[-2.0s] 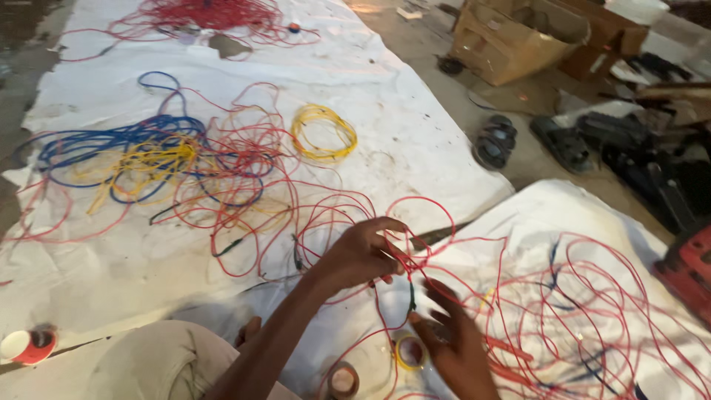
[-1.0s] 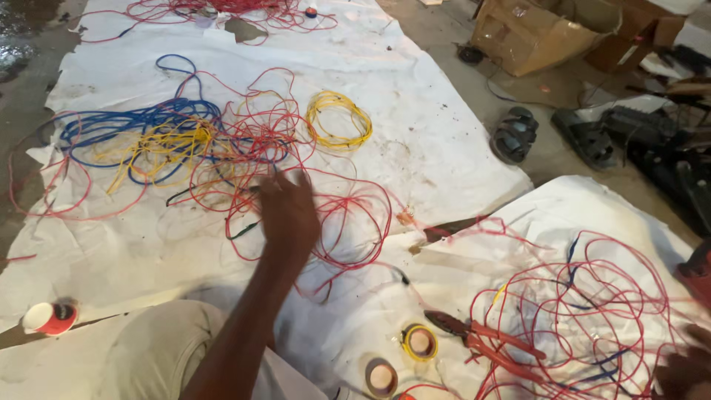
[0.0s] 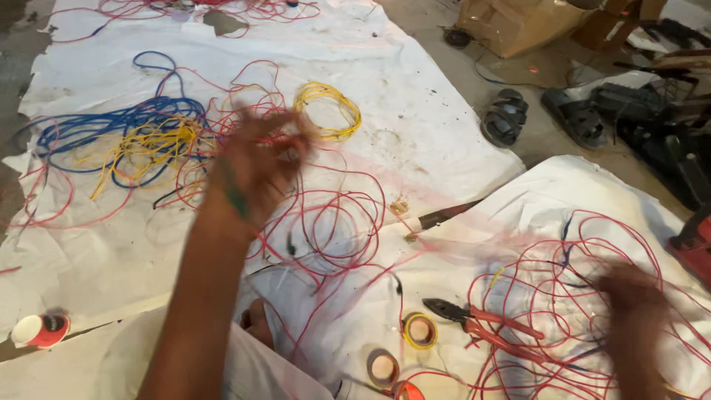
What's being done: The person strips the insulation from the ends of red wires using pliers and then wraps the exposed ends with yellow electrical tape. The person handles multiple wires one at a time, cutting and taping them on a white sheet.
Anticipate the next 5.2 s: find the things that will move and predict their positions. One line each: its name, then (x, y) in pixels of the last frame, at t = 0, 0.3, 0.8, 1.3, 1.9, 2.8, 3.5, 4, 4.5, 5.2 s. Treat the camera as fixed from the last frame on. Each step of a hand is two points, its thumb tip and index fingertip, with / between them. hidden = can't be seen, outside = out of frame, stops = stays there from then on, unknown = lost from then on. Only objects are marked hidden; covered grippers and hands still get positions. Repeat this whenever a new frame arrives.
long red wire: (428, 198) (423, 187) (425, 228) (429, 233) (456, 286) (452, 235) (492, 287) (448, 319) (455, 331) (448, 333)
left hand: (259, 114)/(294, 124) (224, 113)/(254, 121) (231, 116)/(268, 117) (286, 199)/(302, 195) (452, 276)/(449, 260) (351, 257)/(354, 242) (452, 280)/(448, 282) (439, 335)/(438, 332) (446, 338)/(450, 321) (446, 341)/(436, 334)
right hand: (509, 289)/(523, 266) (601, 313)/(606, 305) (543, 282)/(538, 291) (600, 308)/(611, 304) (478, 313)/(481, 304) (624, 304)/(623, 309) (544, 323)/(554, 321) (457, 341)/(464, 329) (458, 336)/(460, 327) (457, 342)/(455, 332)

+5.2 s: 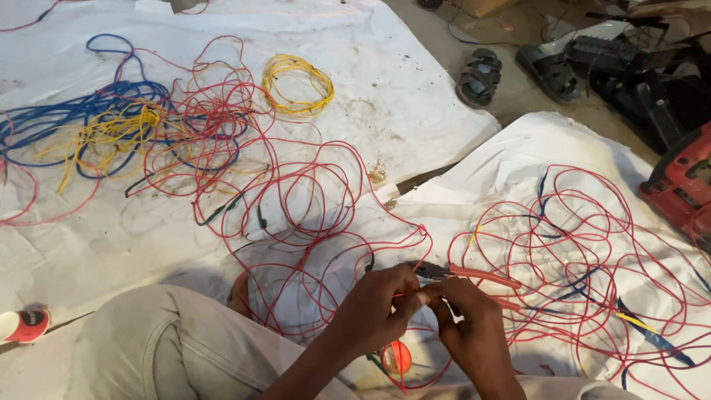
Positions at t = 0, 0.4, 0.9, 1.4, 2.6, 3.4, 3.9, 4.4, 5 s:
long red wire: (422, 293) (419, 300) (421, 297) (422, 296) (408, 274) (408, 263) (424, 280) (391, 267) (425, 278)
yellow electrical tape roll: hidden hidden hidden hidden (399, 305) (445, 295) (437, 318) (400, 295) (432, 280)
left hand: (420, 300)/(410, 295) (412, 296)/(404, 307) (410, 291)/(413, 291) (413, 299)/(411, 294) (403, 278)/(401, 281) (411, 278)/(408, 270) (421, 296)/(418, 286) (390, 270)/(388, 270) (415, 280)/(414, 279)
right hand: (431, 301)/(429, 292) (433, 304)/(428, 294) (437, 305)/(433, 293) (440, 312)/(431, 295) (398, 320)/(402, 298) (469, 288)/(458, 285) (443, 286)/(419, 291) (402, 313)/(406, 313) (433, 288)/(420, 291)

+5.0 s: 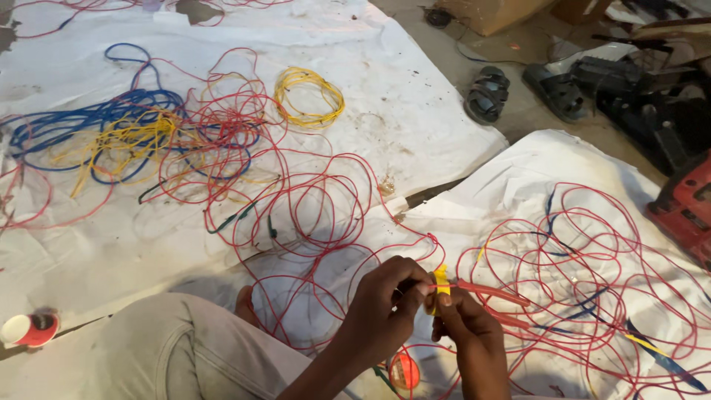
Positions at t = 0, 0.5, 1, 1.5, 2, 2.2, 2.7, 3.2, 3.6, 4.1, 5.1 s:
long red wire: (433, 287) (414, 278) (417, 274) (439, 276) (431, 285) (427, 287) (454, 284) (417, 282) (419, 286) (416, 287) (419, 275)
yellow electrical tape roll: (440, 289) (424, 294) (428, 311) (446, 292) (441, 308) (441, 318) (458, 299) (443, 307) (459, 315) (429, 318) (420, 325)
left hand: (424, 288)/(423, 287) (415, 284)/(418, 275) (410, 275)/(409, 276) (423, 312)/(433, 291) (424, 289)/(418, 287) (427, 290)/(415, 285) (446, 319)/(444, 309) (424, 288)/(413, 287) (400, 296)/(401, 287) (412, 292)/(416, 285) (405, 321)/(405, 303)
right hand: (441, 297)/(427, 300) (425, 308)/(419, 312) (449, 311)/(429, 315) (430, 326)/(444, 287) (438, 308)/(458, 299) (441, 317)/(435, 309) (448, 357)/(465, 308) (456, 320)/(483, 307) (470, 343)/(453, 297) (433, 314)/(452, 298) (406, 344)/(403, 326)

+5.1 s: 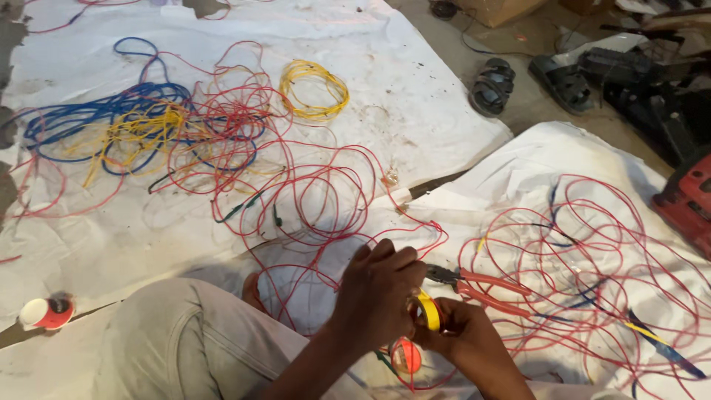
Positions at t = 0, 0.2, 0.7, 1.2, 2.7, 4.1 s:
long red wire: (423, 262) (414, 274) (407, 284) (401, 298) (419, 286) (408, 288)
yellow electrical tape roll: (424, 313) (434, 289) (421, 297) (431, 280) (425, 317) (422, 319)
left hand: (409, 307)/(410, 289) (406, 287)/(404, 277) (418, 290)/(409, 283) (410, 307)/(424, 282) (401, 298)/(419, 284) (409, 296)/(410, 294)
right hand: (411, 331)/(408, 314) (432, 305)/(456, 290) (427, 305)/(432, 300) (445, 330)/(438, 277) (434, 323)/(432, 325) (446, 308)/(434, 296)

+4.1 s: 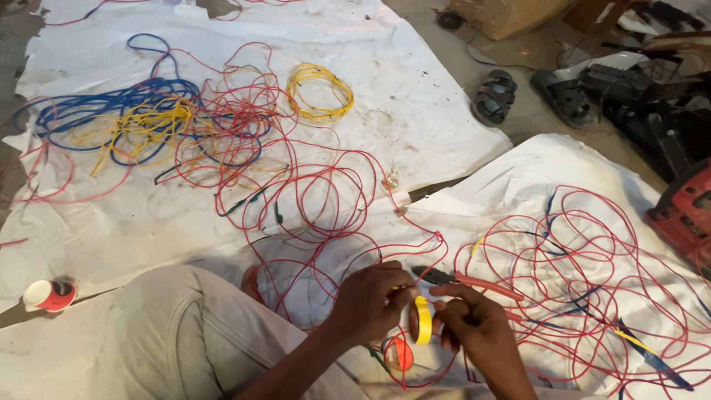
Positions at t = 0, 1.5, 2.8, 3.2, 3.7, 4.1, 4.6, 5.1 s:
long red wire: (409, 288) (418, 307) (436, 295) (436, 292) (433, 292) (436, 288) (425, 291) (440, 305)
yellow electrical tape roll: (420, 320) (438, 331) (420, 271) (425, 322) (435, 284) (428, 315) (434, 269) (424, 270)
left hand: (409, 296)/(410, 294) (425, 297)/(410, 292) (427, 279)/(409, 269) (427, 275)/(436, 279) (445, 331)/(454, 298) (437, 301)/(438, 285) (412, 250)/(430, 279) (440, 282)/(418, 275)
right hand: (445, 311)/(433, 298) (442, 311)/(439, 290) (447, 303)/(448, 288) (451, 294)/(447, 278) (458, 297)/(452, 299) (457, 297)/(452, 299) (446, 299)/(441, 297) (433, 307)/(438, 310)

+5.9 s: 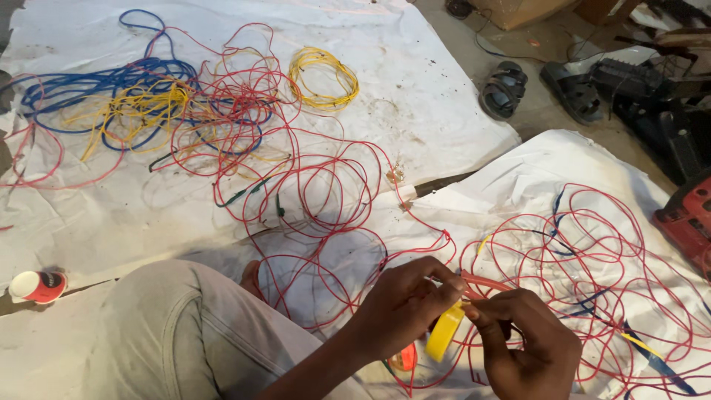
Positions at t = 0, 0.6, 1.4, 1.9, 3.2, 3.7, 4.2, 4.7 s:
long red wire: (464, 303) (441, 319) (437, 302) (448, 313) (435, 304) (448, 298) (467, 306) (446, 302)
yellow electrical tape roll: (444, 332) (439, 287) (464, 297) (440, 281) (417, 271) (458, 269) (459, 282) (462, 312)
left hand: (460, 291)/(457, 291) (456, 295)/(439, 303) (455, 324)/(453, 281) (453, 283)/(444, 310) (443, 276)/(435, 292) (435, 287)/(448, 280) (468, 320)/(467, 271) (462, 374)/(462, 352)
right hand: (473, 309)/(476, 305) (459, 325)/(451, 314) (477, 316)/(471, 299) (454, 314)/(452, 312) (449, 319)/(443, 311) (473, 307)/(469, 299) (476, 313)/(470, 307) (493, 321)/(484, 302)

